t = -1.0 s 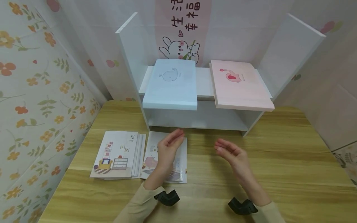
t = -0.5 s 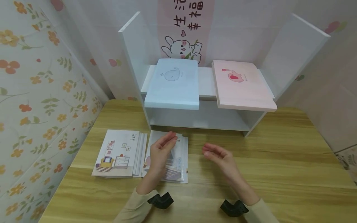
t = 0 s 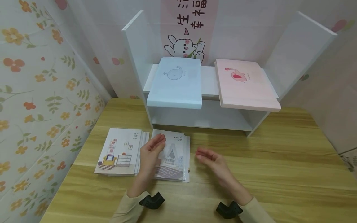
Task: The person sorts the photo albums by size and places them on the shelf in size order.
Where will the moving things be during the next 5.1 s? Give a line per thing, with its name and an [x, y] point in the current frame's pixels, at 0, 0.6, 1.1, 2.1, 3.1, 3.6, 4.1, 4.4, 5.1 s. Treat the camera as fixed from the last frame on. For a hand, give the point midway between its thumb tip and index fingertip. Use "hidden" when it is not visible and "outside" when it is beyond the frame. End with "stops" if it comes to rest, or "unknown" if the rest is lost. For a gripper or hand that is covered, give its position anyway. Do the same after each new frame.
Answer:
stack of small albums with canopy bed cover: [171, 156] [171, 156] [171, 156] [170, 155] [167, 155] [167, 155] [172, 152] [178, 149] [186, 133]
left hand: [164, 139] [152, 141] [149, 148] [154, 152] [153, 152] [152, 153] [155, 150] [161, 146] [169, 131]
right hand: [200, 155] [196, 157] [195, 158] [195, 156] [188, 159] [187, 163] [193, 161] [199, 157] [207, 141]

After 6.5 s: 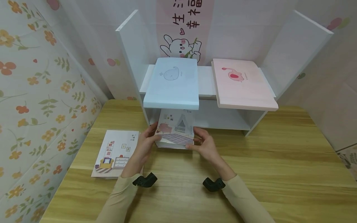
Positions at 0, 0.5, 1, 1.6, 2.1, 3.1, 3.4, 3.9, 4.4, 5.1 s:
stack of small albums with canopy bed cover: [176, 126] [176, 124] [175, 122] stops
left hand: [161, 130] [161, 129] [160, 127] [160, 123] [159, 122] [149, 135] [144, 138] [134, 144] [118, 150] [99, 155]
right hand: [191, 138] [191, 136] [190, 132] [192, 129] [192, 129] [184, 143] [177, 148] [165, 156] [153, 163] [144, 166]

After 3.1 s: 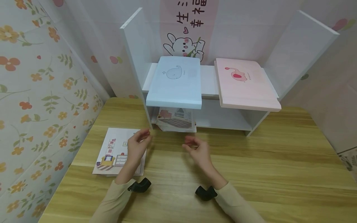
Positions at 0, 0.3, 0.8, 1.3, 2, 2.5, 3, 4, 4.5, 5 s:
left hand: [151, 134] [146, 137] [136, 143] [120, 148] [101, 153] [101, 157] [104, 157] stops
right hand: [186, 142] [179, 147] [167, 155] [154, 162] [145, 165] [147, 164] [146, 164] [146, 164] [143, 167] [143, 166]

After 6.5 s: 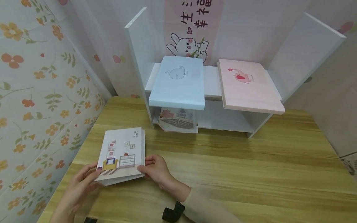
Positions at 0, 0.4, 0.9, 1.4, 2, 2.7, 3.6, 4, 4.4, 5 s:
stack of small albums with yellow armchair cover: [122, 154] [123, 154] [130, 153] [145, 151] [166, 148] [191, 141] [223, 131] [230, 127] [233, 126] hidden
left hand: [101, 168] [99, 170] [105, 173] [121, 171] [143, 165] [170, 154] [202, 137] [212, 134] [216, 133] unknown
right hand: [141, 166] [145, 166] [154, 167] [169, 167] [190, 166] [215, 162] [245, 150] [252, 145] [254, 144] unknown

